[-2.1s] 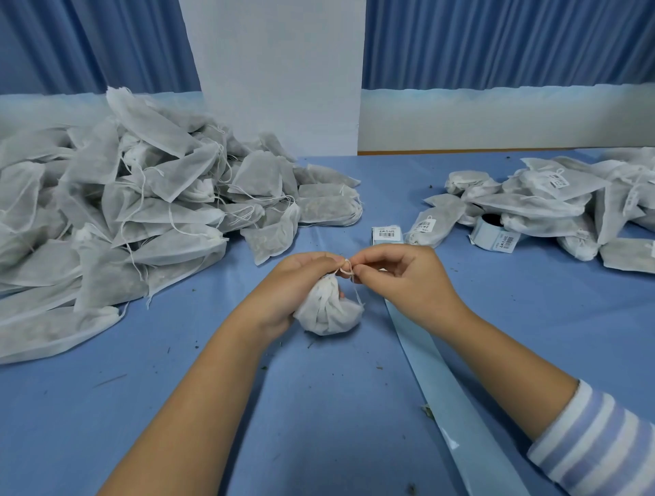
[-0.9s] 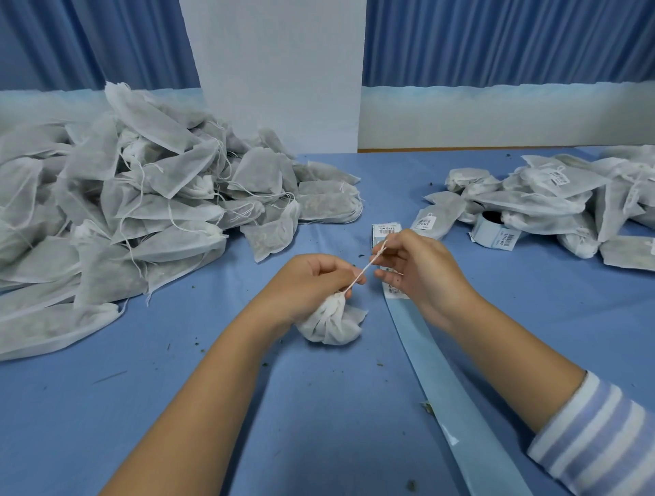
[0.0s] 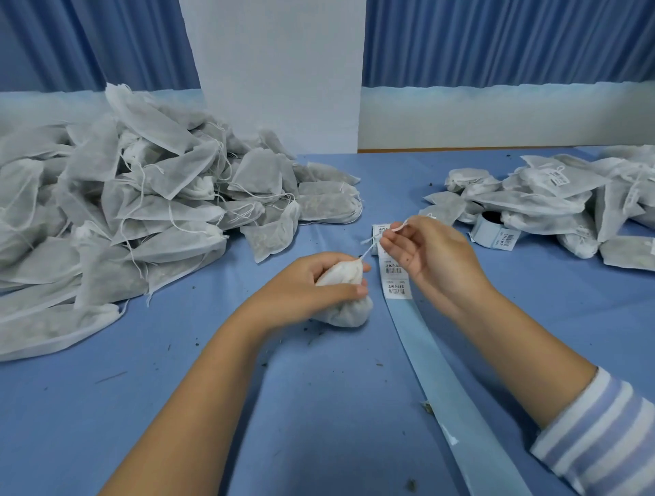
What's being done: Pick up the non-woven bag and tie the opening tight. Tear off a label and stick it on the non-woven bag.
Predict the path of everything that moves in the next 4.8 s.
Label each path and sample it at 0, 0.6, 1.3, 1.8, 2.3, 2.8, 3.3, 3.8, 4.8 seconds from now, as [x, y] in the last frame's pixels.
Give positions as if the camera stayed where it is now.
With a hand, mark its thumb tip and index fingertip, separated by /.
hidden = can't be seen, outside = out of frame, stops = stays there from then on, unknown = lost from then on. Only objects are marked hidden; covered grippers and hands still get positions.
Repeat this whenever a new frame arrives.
white non-woven drawstring bag: [343, 295] [325, 271] [339, 265] [336, 266] [335, 266] [335, 266] [336, 267] [339, 271] [360, 310]
white barcode label: [396, 287] hidden hidden [394, 286] [394, 290] [398, 289] [399, 285] [404, 286] [374, 292]
left hand: [367, 289]/[370, 268] [314, 232]/[323, 258] [344, 265]/[341, 253] [334, 264]/[333, 259] [335, 265]/[332, 259] [334, 266]/[332, 259] [335, 267]/[333, 260] [339, 270]/[335, 265] [366, 306]/[368, 292]
right hand: [402, 223]/[402, 227] [344, 275]/[338, 276] [358, 269]/[342, 266] [388, 297]/[382, 281] [387, 297]/[383, 288] [391, 297]/[390, 284] [402, 291]/[404, 289] [403, 276]/[406, 281] [374, 281]/[375, 284]

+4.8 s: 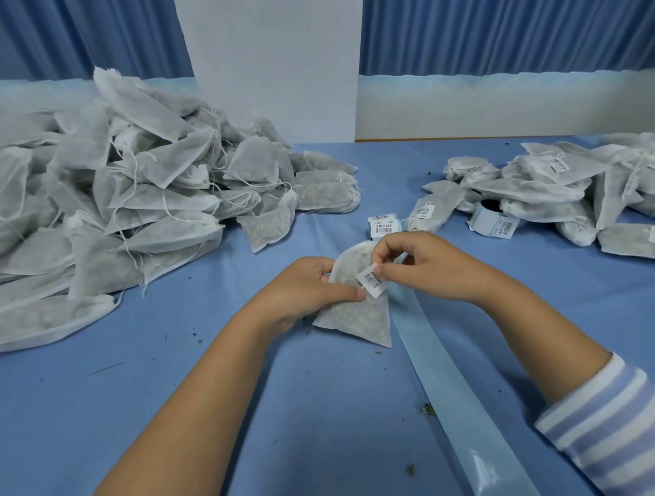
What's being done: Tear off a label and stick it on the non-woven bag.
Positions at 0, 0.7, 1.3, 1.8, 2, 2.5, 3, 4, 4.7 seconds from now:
white non-woven drawstring bag: [358, 299] [358, 301] [352, 275] [356, 266] [358, 264] [357, 260] [352, 257] [444, 222] [444, 222]
white barcode label: [372, 280] [370, 281] [354, 259] [353, 251] [358, 250] [355, 248] [351, 242] hidden hidden
left hand: [365, 294]/[367, 281] [365, 296]/[366, 285] [348, 249]/[353, 262] [344, 242]/[353, 252] [347, 238]/[353, 253] [344, 238]/[350, 246] [340, 232]/[349, 250] [333, 250]/[336, 252] [277, 232]/[279, 226]
right hand: [373, 270]/[374, 272] [368, 270]/[370, 271] [358, 250]/[365, 226] [363, 249]/[354, 253] [354, 261]/[350, 251] [363, 245]/[355, 248] [352, 251]/[349, 254] [374, 238]/[361, 218] [291, 210]/[285, 211]

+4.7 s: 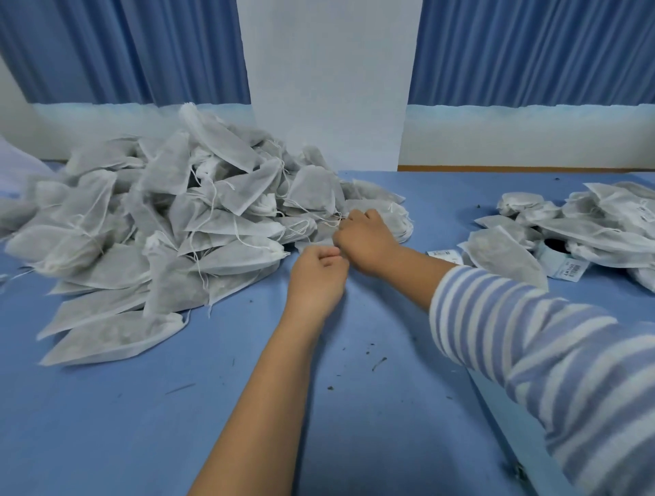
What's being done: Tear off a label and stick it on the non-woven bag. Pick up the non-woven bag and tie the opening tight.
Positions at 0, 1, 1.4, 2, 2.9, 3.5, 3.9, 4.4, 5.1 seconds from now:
white non-woven drawstring bag: [325, 241] [361, 306] [414, 304] [424, 319] [420, 336] [424, 335] [420, 342] [422, 345] [416, 341]
left hand: [340, 262]/[343, 257] [441, 324]/[438, 297] [432, 299]/[435, 302] [424, 286]/[437, 275] [439, 311]/[446, 304] [439, 296]/[444, 301] [445, 308]/[449, 314] [446, 311]/[454, 320] [433, 304]/[430, 314]
right hand: [348, 239]/[341, 239] [431, 302]/[417, 312] [441, 288]/[439, 288] [436, 307]/[426, 315] [444, 297]/[449, 275] [445, 306]/[446, 291] [443, 295]/[435, 286] [443, 304]/[440, 271] [449, 313]/[432, 285]

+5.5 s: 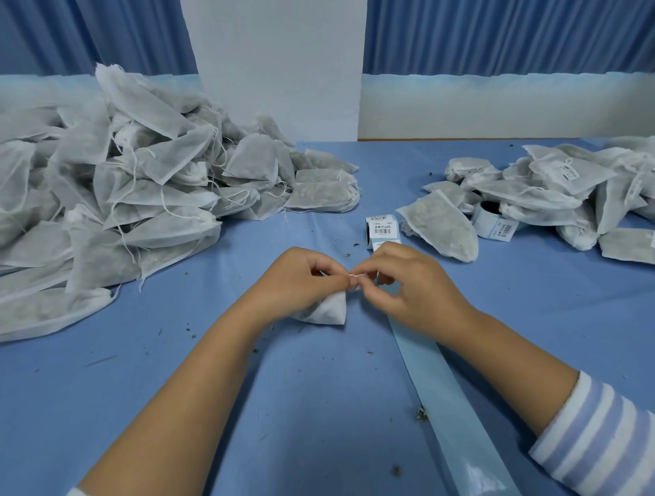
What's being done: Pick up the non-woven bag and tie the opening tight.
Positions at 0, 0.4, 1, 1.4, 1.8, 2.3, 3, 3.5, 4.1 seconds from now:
white non-woven drawstring bag: [325, 306] [325, 298] [322, 301] [322, 299] [323, 304] [327, 309] [332, 310] [343, 307] [336, 267]
left hand: [358, 278]/[353, 286] [352, 266]/[352, 272] [349, 264]/[356, 275] [346, 262]/[356, 271] [342, 262]/[360, 269] [348, 274]/[363, 283] [353, 261]/[349, 271] [360, 296]/[355, 291] [319, 241]/[330, 243]
right hand: [360, 280]/[351, 274] [359, 269]/[354, 276] [365, 270]/[363, 262] [355, 273]/[351, 266] [362, 262]/[356, 258] [379, 246]/[376, 249] [388, 243]/[387, 247] [417, 227]/[410, 229] [356, 267]/[354, 265]

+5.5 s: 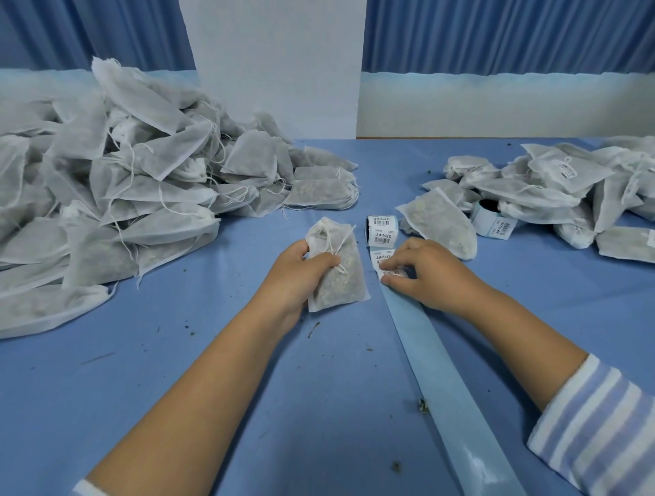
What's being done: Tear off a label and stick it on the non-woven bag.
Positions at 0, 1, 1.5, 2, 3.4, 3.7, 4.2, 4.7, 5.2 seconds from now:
white non-woven drawstring bag: [337, 266] [336, 266] [336, 266] [336, 266] [346, 271] [363, 290] [355, 277] [354, 286] [358, 291]
white barcode label: [390, 268] [393, 274] [396, 274] [399, 273] [390, 220] [386, 193] [392, 218] [368, 267] [370, 266]
left hand: [335, 257]/[336, 247] [337, 257]/[335, 248] [337, 258]/[335, 248] [337, 258]/[336, 247] [347, 263]/[337, 252] [374, 287]/[368, 261] [355, 275]/[349, 273] [355, 277]/[356, 269] [364, 281]/[366, 271]
right hand: [381, 277]/[377, 263] [384, 279]/[380, 270] [386, 279]/[392, 272] [384, 281]/[397, 273] [398, 242]/[393, 225] [364, 254]/[377, 202] [395, 220]/[397, 220] [374, 258]/[367, 268] [371, 257]/[373, 265]

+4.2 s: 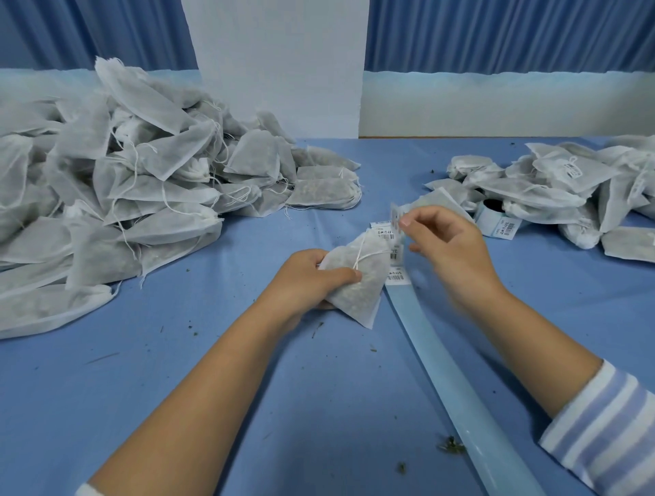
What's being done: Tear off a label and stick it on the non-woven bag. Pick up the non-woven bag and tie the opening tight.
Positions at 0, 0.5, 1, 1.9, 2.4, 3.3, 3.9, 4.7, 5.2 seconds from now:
white non-woven drawstring bag: [358, 277] [357, 286] [362, 291] [353, 262] [362, 263] [496, 151] [497, 171] stops
white non-woven drawstring bag: [323, 193] [323, 193] [323, 193] [323, 193] [323, 193] [323, 193] [315, 190] [320, 196] [329, 234]
white barcode label: [396, 218] [372, 267] [374, 266] [356, 249] [363, 247] [511, 136] hidden hidden hidden
left hand: [359, 275]/[352, 274] [359, 278]/[360, 269] [368, 282]/[370, 271] [347, 237]/[352, 242] [353, 236]/[362, 239] [303, 229]/[321, 242] [290, 227]/[297, 228] [299, 233]/[303, 230] [343, 245]/[326, 201]
right hand: [400, 220]/[401, 220] [378, 258]/[371, 268] [375, 258]/[377, 265] [366, 249]/[363, 249] [369, 248]/[360, 255] [432, 207]/[437, 179] [334, 201]/[332, 191] [340, 207]/[355, 200] [339, 246]/[337, 221]

